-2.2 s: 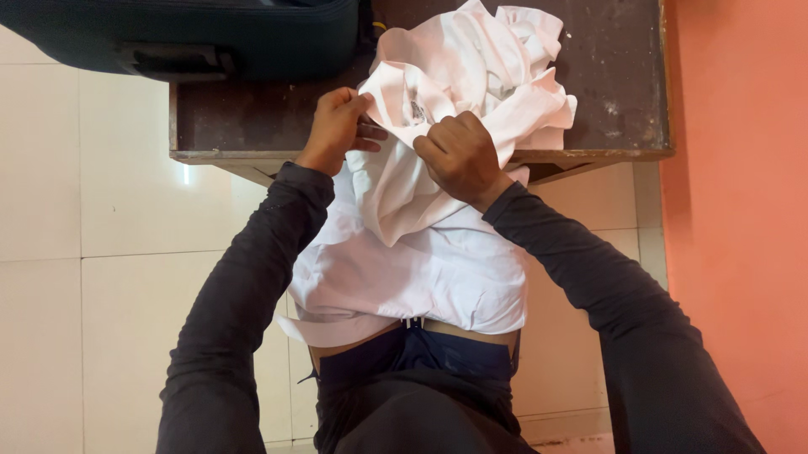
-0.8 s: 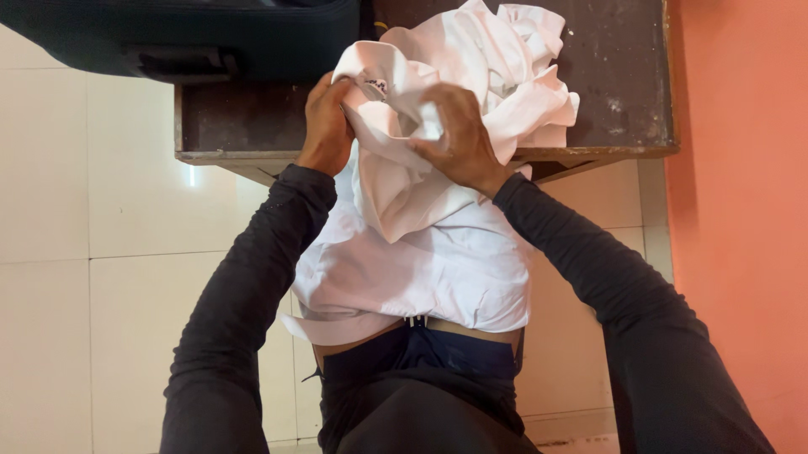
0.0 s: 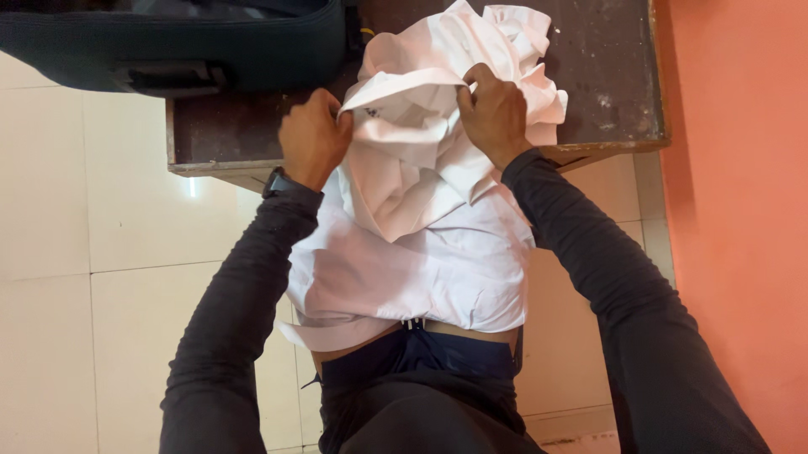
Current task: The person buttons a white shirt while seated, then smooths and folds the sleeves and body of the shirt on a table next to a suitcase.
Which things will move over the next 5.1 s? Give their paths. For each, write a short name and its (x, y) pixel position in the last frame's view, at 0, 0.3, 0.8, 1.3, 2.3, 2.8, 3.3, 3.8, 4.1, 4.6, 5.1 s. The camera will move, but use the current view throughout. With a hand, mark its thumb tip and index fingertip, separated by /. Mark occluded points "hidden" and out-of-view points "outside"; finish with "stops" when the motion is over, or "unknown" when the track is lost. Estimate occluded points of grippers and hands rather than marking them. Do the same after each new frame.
white button-up shirt: (442, 120) (438, 115) (412, 127) (399, 118) (407, 117) (403, 113) stops
left hand: (350, 113)/(334, 106) (356, 134)/(340, 105) (280, 99)/(285, 90) (295, 84)/(290, 81) (293, 104)/(292, 100) (317, 103)/(309, 82) (419, 155)/(412, 146) (421, 153)/(429, 136) (414, 135)/(415, 118) (423, 144)/(419, 125) (411, 128)/(417, 126)
right hand: (463, 88)/(470, 81) (472, 77)/(471, 69) (446, 114)/(438, 106) (452, 145)/(450, 109) (505, 61)/(499, 34) (446, 125)/(463, 97) (476, 72)/(458, 65) (476, 67)/(465, 76) (448, 128)/(441, 89) (447, 112)/(452, 97) (446, 171)/(438, 130)

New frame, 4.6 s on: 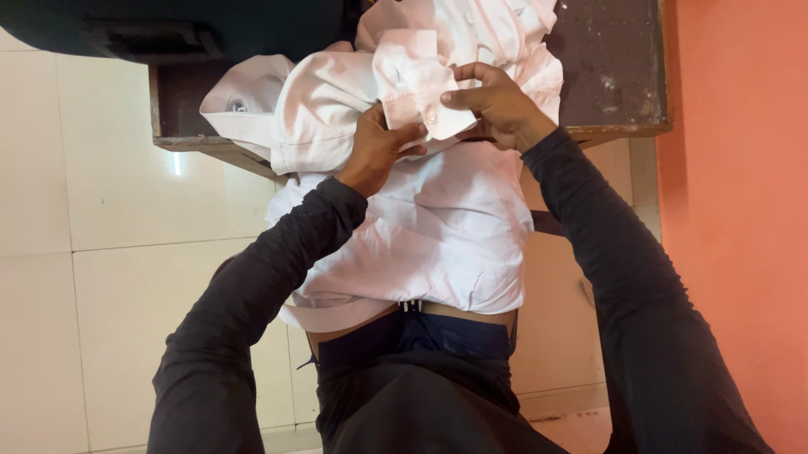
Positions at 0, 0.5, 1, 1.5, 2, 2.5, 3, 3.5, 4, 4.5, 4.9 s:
white button-up shirt: (398, 82) (398, 87) (392, 119) (403, 122) (401, 168) (409, 193) (410, 196) (407, 193) (411, 199) stops
left hand: (420, 126)/(416, 105) (407, 108)/(414, 106) (438, 314)/(435, 309) (406, 183)/(386, 113) (389, 322)/(396, 323) (334, 119)/(313, 81) (319, 129)/(309, 126) (251, 76)/(239, 80) (369, 122)/(352, 90) (358, 150)/(363, 118) (379, 131)/(363, 110)
right hand: (447, 92)/(451, 75) (445, 155)/(436, 110) (485, 61)/(500, 45) (490, 67)/(526, 20) (565, 49)/(567, 62) (476, 90)/(485, 31) (510, 39)/(519, 11) (464, 112)/(497, 126) (443, 112)/(445, 98) (440, 94)/(436, 85) (438, 73)/(437, 56)

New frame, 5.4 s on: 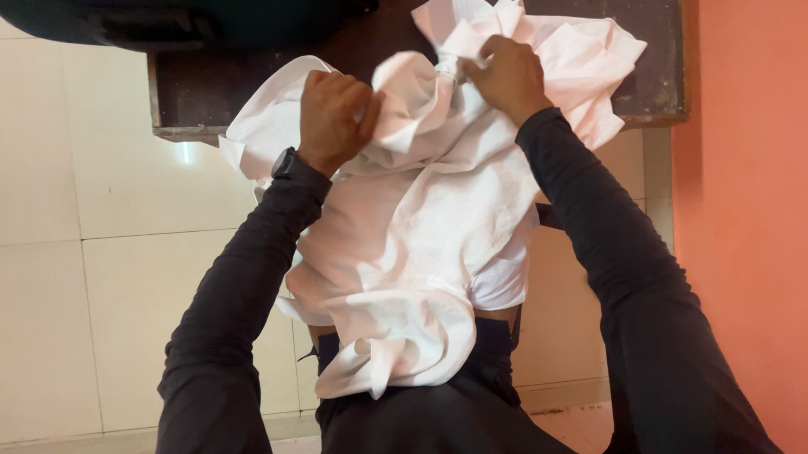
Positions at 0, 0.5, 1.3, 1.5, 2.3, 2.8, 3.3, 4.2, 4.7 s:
left hand: (380, 97)/(366, 107) (394, 136)/(385, 137) (378, 90)/(372, 63) (374, 82)/(359, 56) (398, 109)/(389, 85) (401, 119)/(394, 52) (368, 90)/(377, 76) (376, 83)/(367, 75) (391, 98)/(380, 89)
right hand: (460, 63)/(484, 58) (437, 75)/(459, 73) (423, 178)/(411, 165) (419, 99)/(409, 88) outside (454, 49)/(447, 43) (404, 106)/(410, 68) (418, 67)/(413, 72) (408, 95)/(407, 84)

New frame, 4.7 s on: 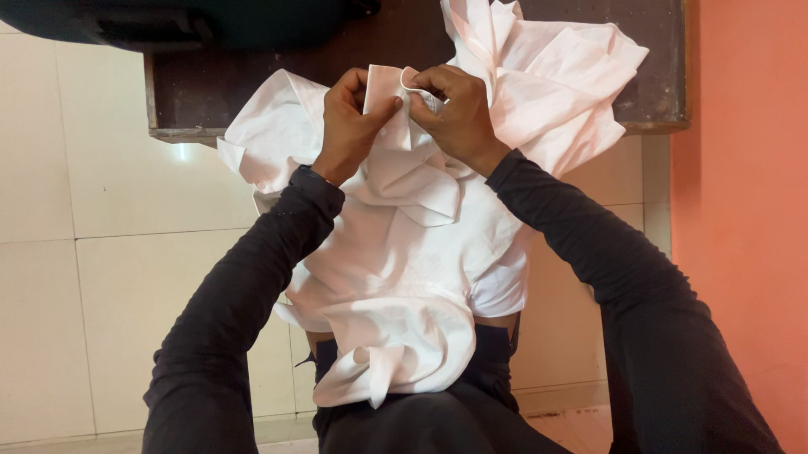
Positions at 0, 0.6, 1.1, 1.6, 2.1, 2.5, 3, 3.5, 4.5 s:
white button-up shirt: (423, 208) (420, 210) (422, 211) (421, 211) (421, 212) (418, 211) (422, 209) (437, 205) (418, 146)
left hand: (398, 99)/(387, 89) (399, 104)/(385, 84) (397, 101)/(383, 84) (401, 104)/(387, 90) (399, 103)/(393, 73) (397, 103)/(399, 89) (393, 91)/(390, 79) (432, 166)/(419, 124) (365, 61)/(340, 8)
right hand: (415, 97)/(414, 85) (410, 112)/(410, 95) (409, 118)/(408, 100) (411, 115)/(413, 101) (407, 107)/(411, 103) (410, 90)/(417, 85) (407, 119)/(405, 72) outside (562, 47)/(597, 8)

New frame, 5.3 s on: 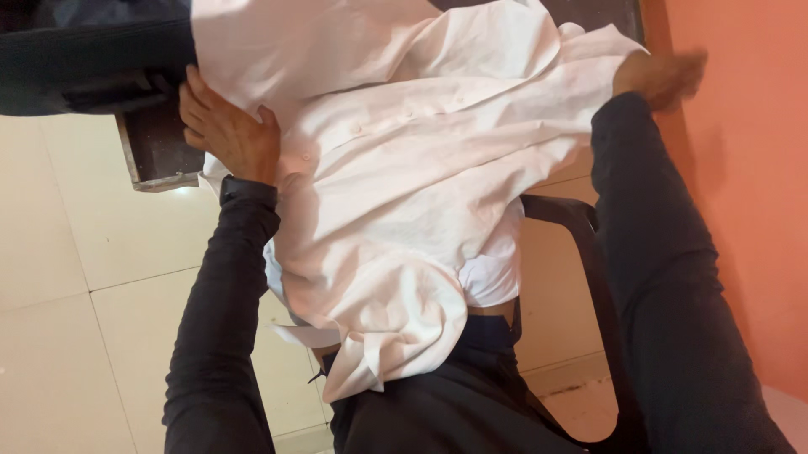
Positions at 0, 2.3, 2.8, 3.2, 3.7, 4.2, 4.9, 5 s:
white button-up shirt: (404, 158) (435, 128) (442, 99) (449, 70) (435, 96) (437, 129) (441, 123) (438, 117)
right hand: (649, 51)/(679, 39) outside unknown

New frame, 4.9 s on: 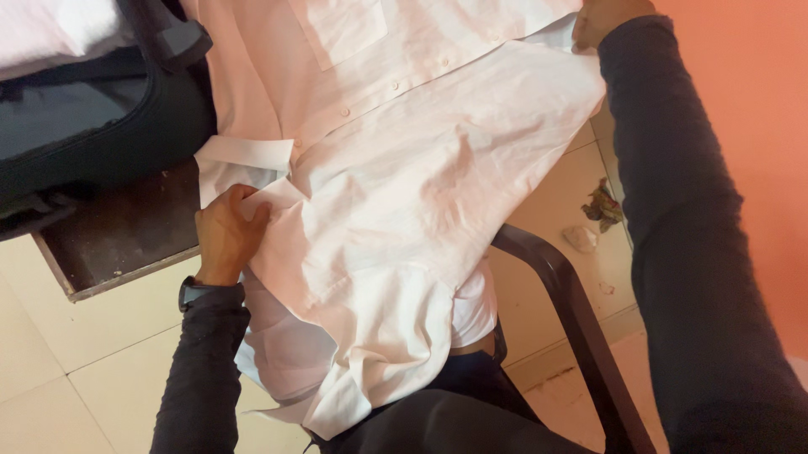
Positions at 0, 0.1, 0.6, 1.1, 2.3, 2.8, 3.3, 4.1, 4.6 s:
white button-up shirt: (398, 158) (393, 152) (397, 147) (393, 166) (411, 155) (381, 183) (397, 152) (390, 146) (395, 124)
left hand: (264, 203)/(254, 196) (266, 203)/(253, 195) (267, 206)/(256, 198) (276, 192)/(253, 214) (192, 198)/(183, 198) (285, 209)/(289, 206) (282, 214)/(293, 241) (312, 232)/(300, 235) (354, 224)/(319, 183)
right hand: (573, 50)/(577, 38) (569, 68)/(568, 41) (560, 41)/(573, 43) (521, 51)/(542, 41) (275, 159)/(264, 141) (360, 390)/(323, 370) (410, 48)/(400, 57) (405, 143)/(406, 147) (358, 9)/outside

